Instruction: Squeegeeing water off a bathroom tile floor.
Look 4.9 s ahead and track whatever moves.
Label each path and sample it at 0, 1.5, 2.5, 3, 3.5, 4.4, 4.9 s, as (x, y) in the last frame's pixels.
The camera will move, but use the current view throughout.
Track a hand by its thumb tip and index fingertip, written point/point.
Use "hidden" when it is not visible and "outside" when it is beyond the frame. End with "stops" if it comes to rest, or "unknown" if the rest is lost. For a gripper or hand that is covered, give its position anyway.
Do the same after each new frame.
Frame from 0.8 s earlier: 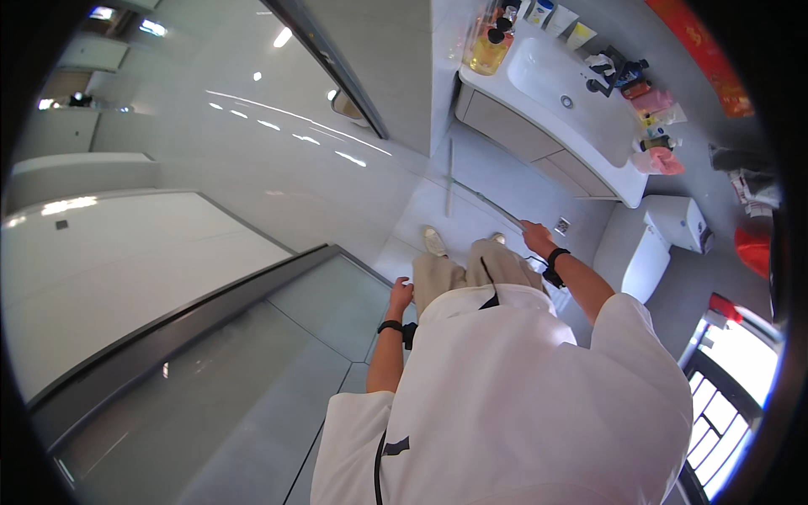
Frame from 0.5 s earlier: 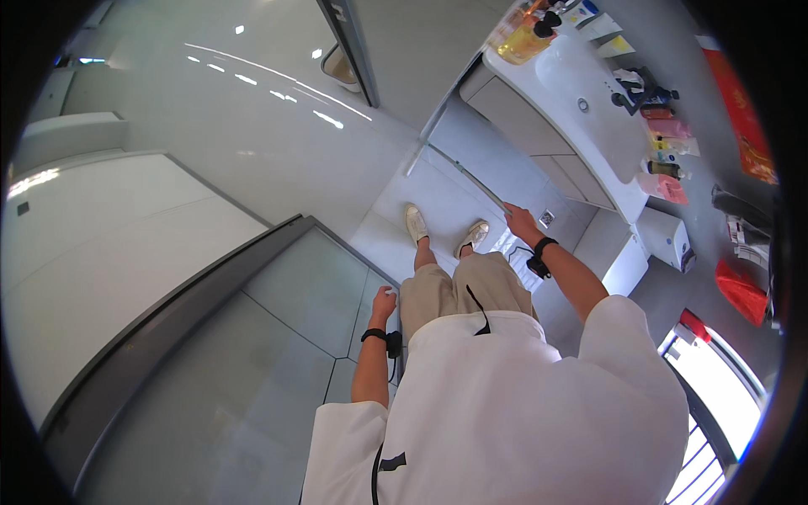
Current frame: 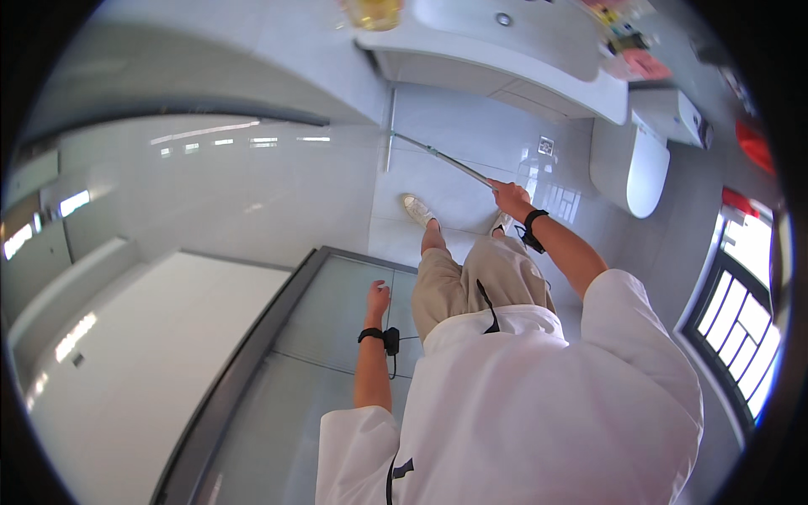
long-handled floor squeegee: (444, 158) (571, 228) (580, 262) (590, 214) (581, 164) (582, 153) (606, 206)
left hand: (386, 288)/(383, 281) (470, 262)/(467, 262) (470, 255)/(468, 251) (492, 301)/(488, 296) (490, 330)/(487, 327) (515, 257)/(512, 255) (536, 301)/(533, 299)
right hand: (498, 192)/(492, 179) (591, 268)/(592, 257) (585, 300)/(584, 303) (592, 254)/(591, 257) (593, 198)/(590, 197) (606, 187)/(603, 182) (621, 241)/(618, 235)

